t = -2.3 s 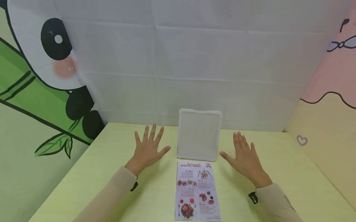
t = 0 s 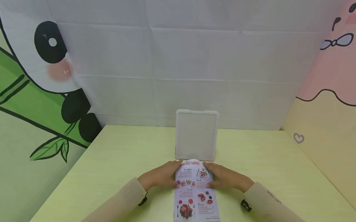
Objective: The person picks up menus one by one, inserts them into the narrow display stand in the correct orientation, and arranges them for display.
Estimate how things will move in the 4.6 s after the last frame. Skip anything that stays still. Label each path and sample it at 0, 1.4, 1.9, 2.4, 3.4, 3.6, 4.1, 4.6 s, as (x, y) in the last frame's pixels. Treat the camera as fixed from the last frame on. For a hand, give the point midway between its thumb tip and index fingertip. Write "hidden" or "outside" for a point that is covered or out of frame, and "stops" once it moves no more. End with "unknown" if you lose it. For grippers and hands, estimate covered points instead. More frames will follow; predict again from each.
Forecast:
printed special menu sheet: (195, 189) (195, 180) (194, 172) (196, 158) (198, 129) (198, 125) (197, 116) (197, 108)
left hand: (177, 171) (177, 169) (178, 159) (178, 149) (178, 124) (178, 123) (177, 112) (176, 105)
right hand: (199, 172) (200, 170) (201, 165) (203, 152) (205, 129) (207, 125) (206, 118) (207, 110)

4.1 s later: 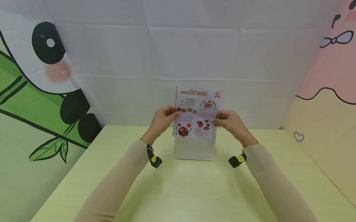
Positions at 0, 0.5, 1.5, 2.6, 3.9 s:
printed special menu sheet: (196, 115) (196, 107) (197, 92) stops
left hand: (175, 112) (174, 105) (176, 91) (174, 91) (176, 95)
right hand: (205, 118) (205, 110) (210, 91) (210, 86) (210, 87)

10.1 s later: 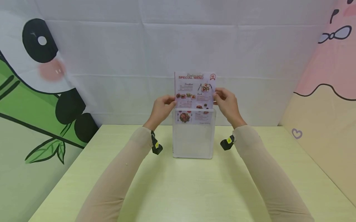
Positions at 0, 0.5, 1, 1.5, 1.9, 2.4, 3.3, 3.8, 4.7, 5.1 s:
printed special menu sheet: (195, 100) (195, 102) (194, 104) (193, 106) (194, 107) (194, 110) (194, 110) (193, 113) stops
right hand: (208, 92) (208, 94) (207, 96) (207, 95) (207, 97) (207, 100) stops

